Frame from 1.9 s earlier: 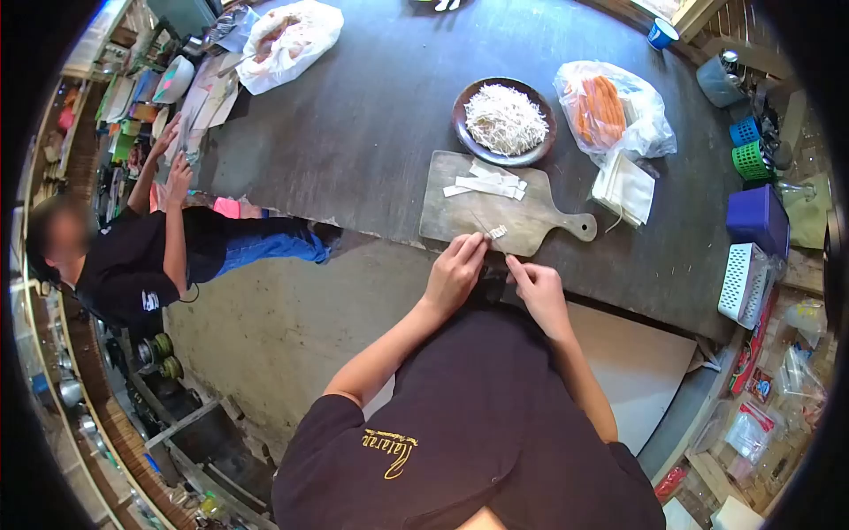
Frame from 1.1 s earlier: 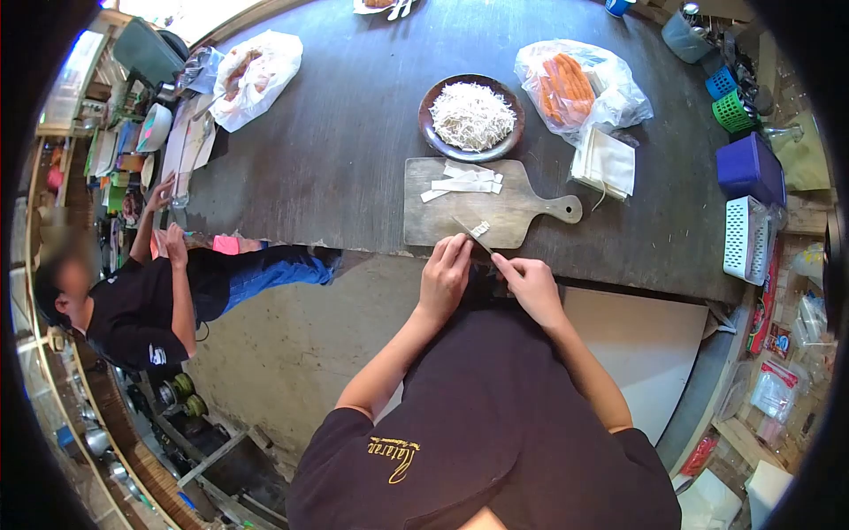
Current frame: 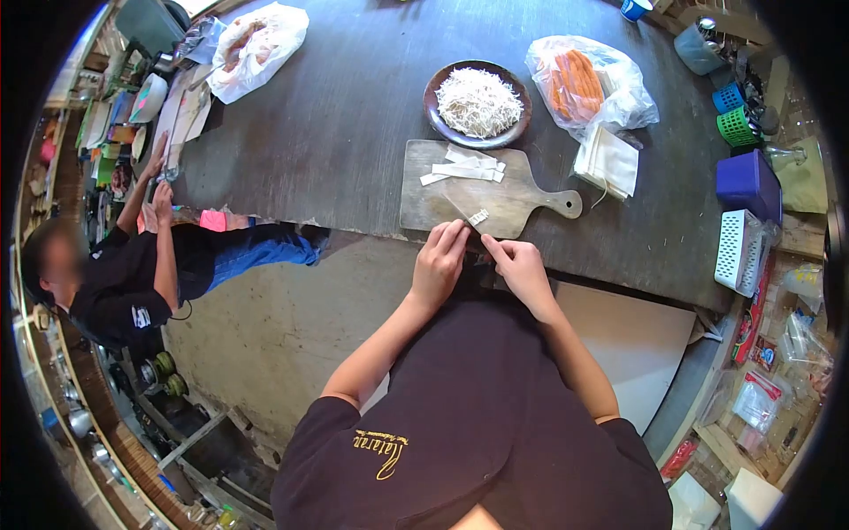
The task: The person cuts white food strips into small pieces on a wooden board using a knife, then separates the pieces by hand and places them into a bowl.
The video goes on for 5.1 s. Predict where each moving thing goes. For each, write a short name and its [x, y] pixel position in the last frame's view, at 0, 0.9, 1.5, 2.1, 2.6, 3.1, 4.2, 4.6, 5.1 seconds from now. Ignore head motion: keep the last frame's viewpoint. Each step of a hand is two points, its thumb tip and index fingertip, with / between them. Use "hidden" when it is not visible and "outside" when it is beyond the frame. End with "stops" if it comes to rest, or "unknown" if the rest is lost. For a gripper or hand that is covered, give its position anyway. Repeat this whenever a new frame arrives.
small kitchen knife: [467, 220] [467, 222] [470, 226] [479, 234] stops

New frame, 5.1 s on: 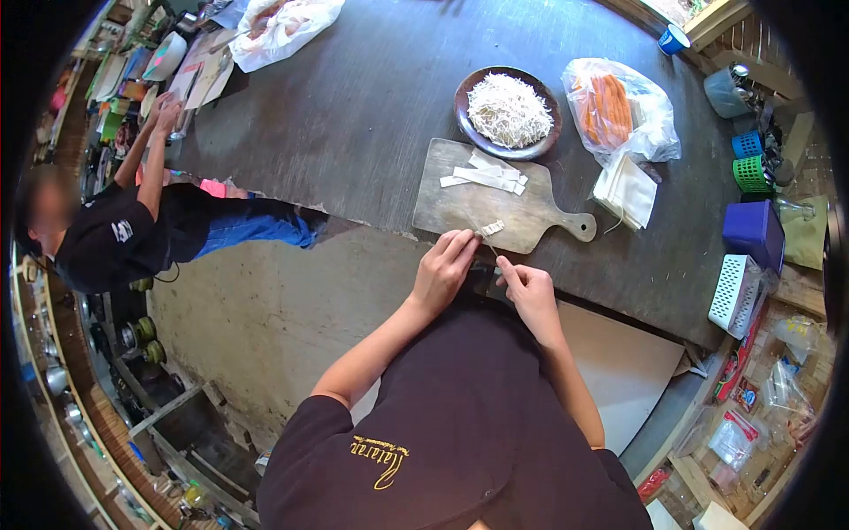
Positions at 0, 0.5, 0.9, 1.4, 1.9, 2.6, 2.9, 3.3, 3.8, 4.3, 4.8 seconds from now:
right hand: [500, 259]/[500, 284] [500, 262]/[501, 289] [499, 261]/[500, 288] [499, 263]/[500, 290] [498, 262]/[500, 291] [487, 246]/[491, 275] [496, 260]/[498, 291] [497, 265]/[499, 293] [496, 263]/[498, 293] [496, 265]/[498, 294] [503, 249]/[500, 281]

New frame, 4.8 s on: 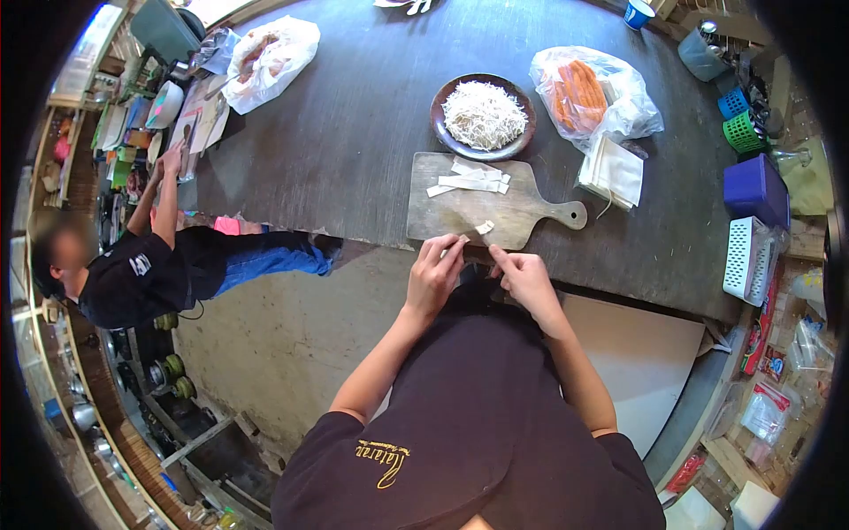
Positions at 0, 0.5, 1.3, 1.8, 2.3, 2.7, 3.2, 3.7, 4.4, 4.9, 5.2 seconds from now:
right hand: [493, 247]/[497, 279] [500, 257]/[499, 285] [496, 268]/[499, 289] [488, 251]/[490, 273] [487, 252]/[490, 274] [485, 250]/[488, 273] [490, 259]/[493, 282] [491, 264]/[493, 289] [491, 263]/[492, 289] [486, 257]/[489, 281] [490, 263]/[492, 289]

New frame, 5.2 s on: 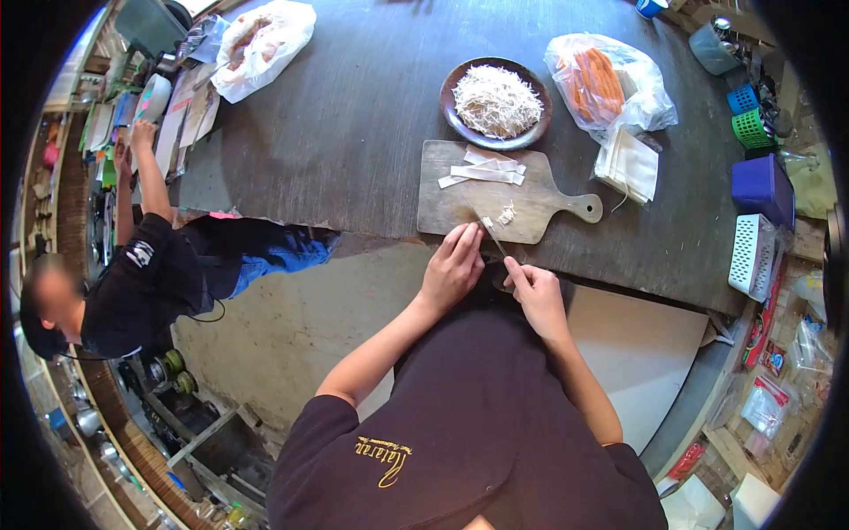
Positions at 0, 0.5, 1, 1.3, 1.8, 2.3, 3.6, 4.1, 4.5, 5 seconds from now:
right hand: [506, 259]/[507, 284] [500, 250]/[501, 274] [500, 248]/[501, 273] [498, 246]/[498, 272] [501, 250]/[502, 277] [506, 259]/[508, 287] [494, 244]/[497, 271] [505, 262]/[507, 289] [502, 255]/[503, 283] [503, 262]/[504, 289]

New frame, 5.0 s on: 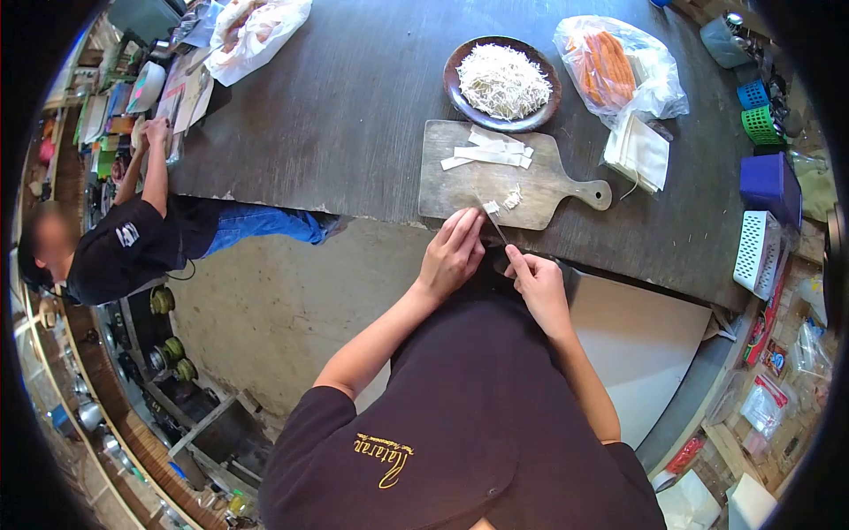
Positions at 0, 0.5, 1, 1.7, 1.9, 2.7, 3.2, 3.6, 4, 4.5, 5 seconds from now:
small kitchen knife: [495, 224] [487, 215] [484, 210] [489, 218] [491, 222] [490, 222] [490, 223] [488, 218] [484, 216] [480, 211] [484, 220]
right hand: [508, 249]/[509, 277] [500, 236]/[502, 265] [501, 235]/[503, 263] [500, 238]/[503, 266] [502, 244]/[506, 272] [503, 245]/[507, 274] [501, 245]/[504, 274] [498, 241]/[502, 268] [497, 239]/[500, 266] [493, 231]/[496, 262] [497, 242]/[501, 271]

